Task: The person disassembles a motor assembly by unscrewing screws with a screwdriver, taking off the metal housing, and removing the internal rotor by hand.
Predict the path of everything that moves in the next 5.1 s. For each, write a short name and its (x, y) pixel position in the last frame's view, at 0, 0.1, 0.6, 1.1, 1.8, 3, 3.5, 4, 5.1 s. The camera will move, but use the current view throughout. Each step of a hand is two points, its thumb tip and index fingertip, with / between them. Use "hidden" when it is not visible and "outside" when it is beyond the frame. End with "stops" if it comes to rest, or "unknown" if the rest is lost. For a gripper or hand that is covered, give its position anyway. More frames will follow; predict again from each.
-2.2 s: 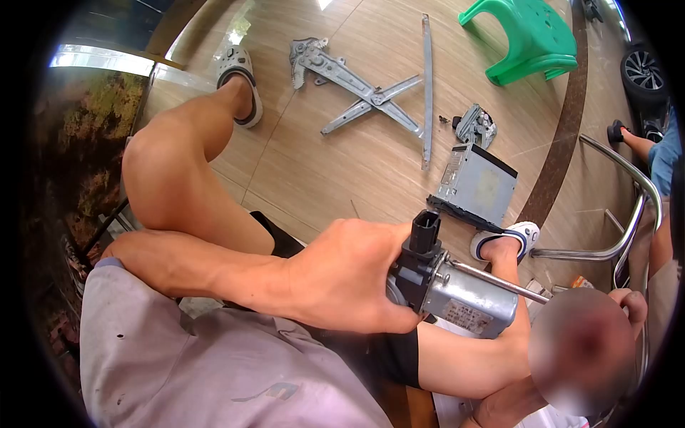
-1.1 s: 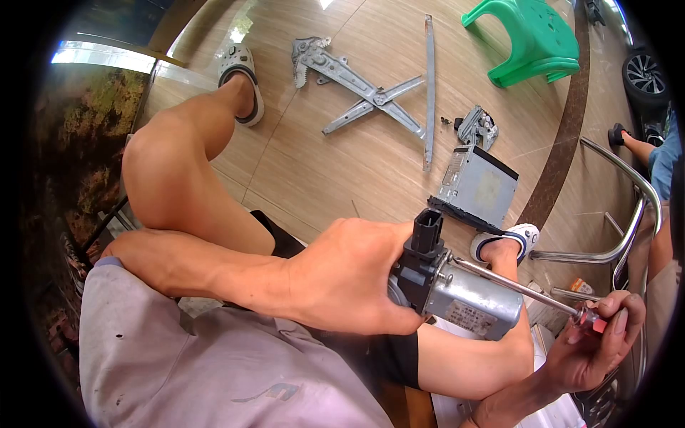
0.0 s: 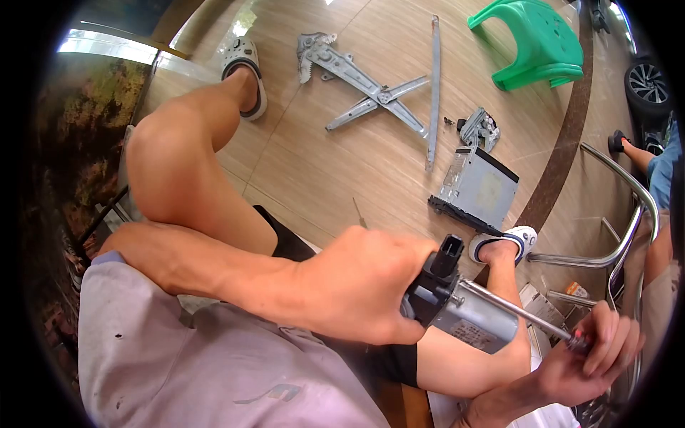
silver and black window motor: (458, 305) (453, 305) (429, 275) (345, 263) (355, 262) (350, 258) (348, 255) (356, 262) (364, 258)
red-handled screwdriver: (538, 322) (530, 328) (507, 297) (420, 289) (428, 286) (439, 288) (434, 277) (442, 282) (441, 283)
left hand: (417, 320)/(429, 281) (411, 322)/(423, 284) (389, 279)/(400, 251) (316, 255)/(315, 231) (316, 239)/(317, 219) (316, 244)/(311, 223) (318, 244)/(314, 223) (325, 246)/(321, 230) (328, 250)/(329, 228)
right hand: (634, 337)/(614, 367) (632, 350)/(606, 379) (577, 321)/(549, 311) (454, 323)/(455, 310) (459, 306)/(460, 301) (458, 315)/(469, 285) (460, 297)/(482, 274) (462, 311)/(484, 280) (484, 298)/(483, 281)

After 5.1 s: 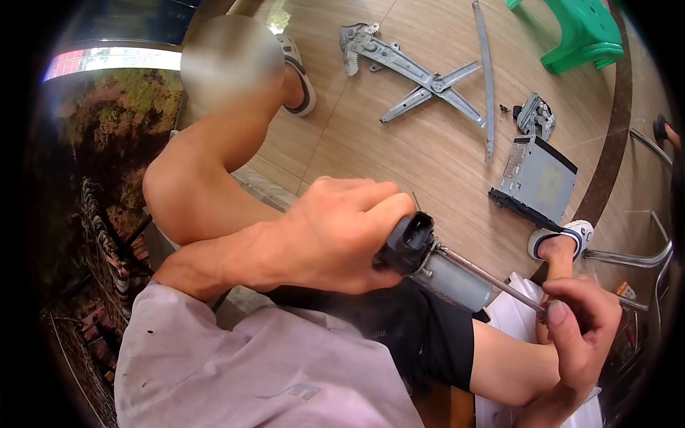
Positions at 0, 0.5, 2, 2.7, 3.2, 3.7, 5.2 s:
silver and black window motor: (432, 263) (429, 250) (447, 351) (576, 319) (541, 286) (540, 297) (551, 195)
red-handled screwdriver: (510, 290) (511, 279) (497, 298) (535, 303) (511, 281) (514, 285) (644, 249)
smartphone: hidden hidden (500, 381) (469, 320) (470, 320) (468, 324) hidden
left hand: (393, 254)/(395, 231) (389, 253)/(399, 221) (441, 370)/(461, 268) (540, 377)/(535, 262) (512, 347)/(508, 239) (514, 351)/(512, 247) (521, 298)/(517, 162)
right hand: (552, 308)/(550, 287) (542, 308)/(568, 288) (463, 327)/(485, 302) (454, 315)/(482, 328) (458, 315)/(482, 331) (460, 324)/(480, 338) (654, 266)/(631, 229)

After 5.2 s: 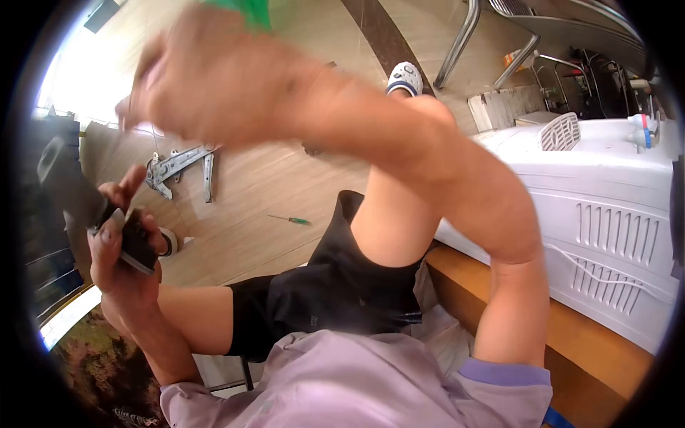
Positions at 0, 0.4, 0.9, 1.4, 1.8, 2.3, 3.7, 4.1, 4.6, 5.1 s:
silver and black window motor: (91, 203) (130, 187) (146, 181) (170, 194) (167, 203) (166, 208) (162, 205) (175, 206) (170, 209) (175, 215)
red-handled screwdriver: (126, 128) outside (236, 44) (222, 87) (218, 92) (241, 91) (243, 93) (232, 103) (240, 102) (247, 160)
small metal screw: hidden hidden hidden (180, 206) (182, 211) (194, 216) (192, 216) (192, 221) (198, 217) (237, 216)
left hand: (107, 224)/(117, 188) (137, 201)/(151, 195) (106, 187)/(172, 186) (136, 177)/(191, 194) (133, 184)/(192, 203) (137, 186)/(191, 213) (135, 181)/(188, 213) (146, 185)/(201, 202) (144, 187)/(193, 197) (157, 197)/(193, 234)

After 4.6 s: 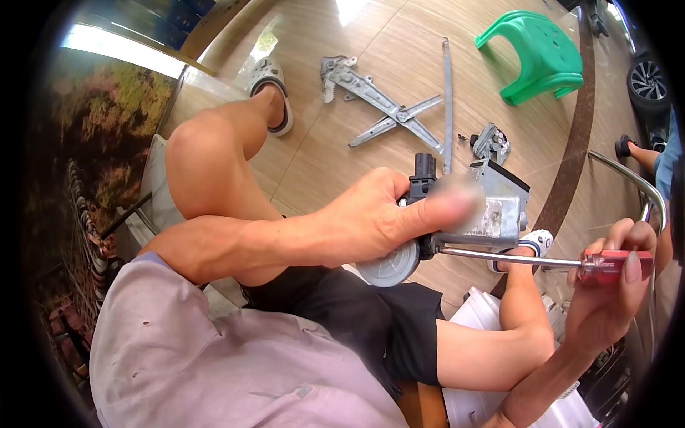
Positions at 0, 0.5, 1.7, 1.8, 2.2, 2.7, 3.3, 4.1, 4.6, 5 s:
silver and black window motor: (441, 225) (421, 216) (368, 195) (377, 202) (381, 195) (387, 202) (395, 204) (403, 180) (408, 153) (419, 174)
red-handled screwdriver: (559, 263) (499, 260) (450, 255) (448, 256) (455, 249) (459, 253) (464, 257) (483, 239) (516, 231) (529, 234)
small metal screw: (440, 250) (418, 243) (372, 226) (378, 230) (380, 220) (383, 227) (390, 233) (401, 217) (402, 200) (409, 208)
left hand: (472, 203)/(452, 231) (449, 205)/(395, 228) (376, 172)/(354, 191) (383, 179)/(358, 194) (400, 170)/(361, 193) (401, 180)/(361, 195) (413, 186)/(360, 201) (418, 152)/(385, 177) (429, 111)/(393, 161) (438, 139)/(396, 174)
right hand: (636, 261)/(629, 229) (547, 261)/(536, 263) (474, 270)/(488, 248) (491, 252)/(484, 255) (483, 273)/(503, 243) (485, 277)/(498, 253) (499, 284)/(500, 257) (547, 222)/(535, 238) (606, 219)/(575, 187) (601, 216)/(597, 182)

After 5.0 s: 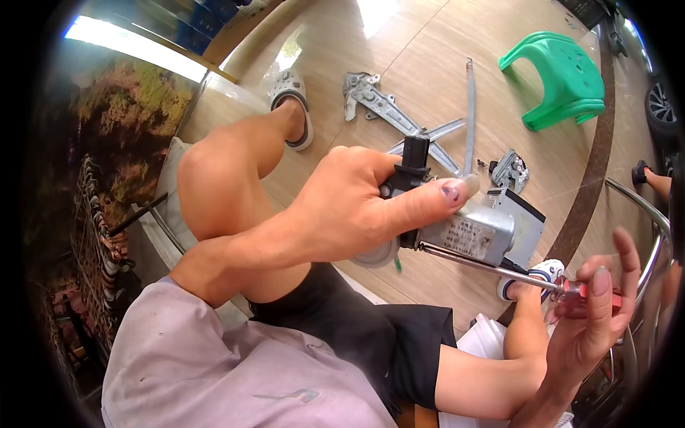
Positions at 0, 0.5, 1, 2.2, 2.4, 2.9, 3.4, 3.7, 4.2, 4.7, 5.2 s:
silver and black window motor: (433, 223) (436, 223) (436, 223) (443, 224) (445, 223) (439, 222) (445, 294) hidden (606, 158) (577, 158) (577, 160)
red-handled screwdriver: (537, 282) (539, 284) (542, 287) (550, 279) (555, 283) (572, 292) hidden hidden hidden hidden hidden
small metal screw: (422, 246) (422, 244) (424, 247) (432, 247) (433, 247) (438, 260) hidden hidden hidden hidden hidden
left hand: (456, 190)/(410, 218) (460, 196)/(432, 206) (454, 194)/(415, 217) (464, 195)/(434, 209) (465, 190)/(431, 216) (451, 183)/(429, 232) (460, 163)/(446, 278) unknown
right hand: (609, 272)/(612, 232) (621, 267)/(611, 236) (615, 285)/(608, 245) (623, 294)/(621, 237) (617, 295)/(633, 236) (623, 304)/(658, 233) unknown

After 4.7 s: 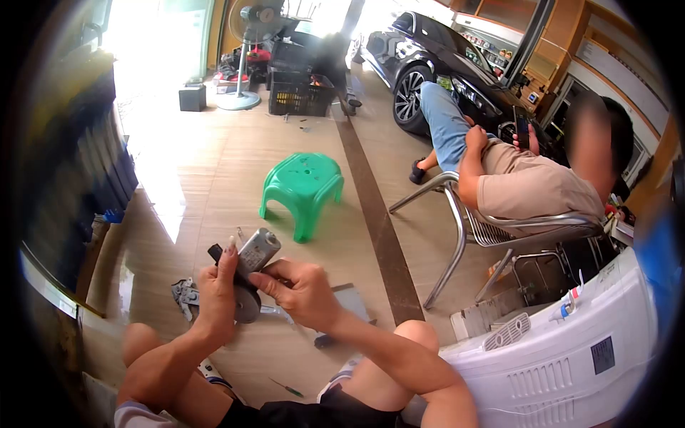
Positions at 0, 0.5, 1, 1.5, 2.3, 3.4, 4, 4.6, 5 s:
silver and black window motor: (246, 267) (243, 270) (243, 278) (241, 278) stops
left hand: (228, 246)/(251, 269) (223, 245)/(248, 269) (224, 255)/(240, 284) (220, 256)/(240, 282) (220, 259)/(240, 282) (221, 258)/(243, 283) (220, 259)/(237, 283) (218, 255)/(233, 282) (225, 258)/(242, 288)
right hand: (255, 279)/(260, 275) (249, 281)/(255, 276) (252, 292)/(252, 285) (245, 291)/(246, 284) (250, 295)/(249, 288) (248, 296)/(248, 288) (248, 298)/(249, 290) (246, 291)/(248, 287) (258, 296)/(260, 293)

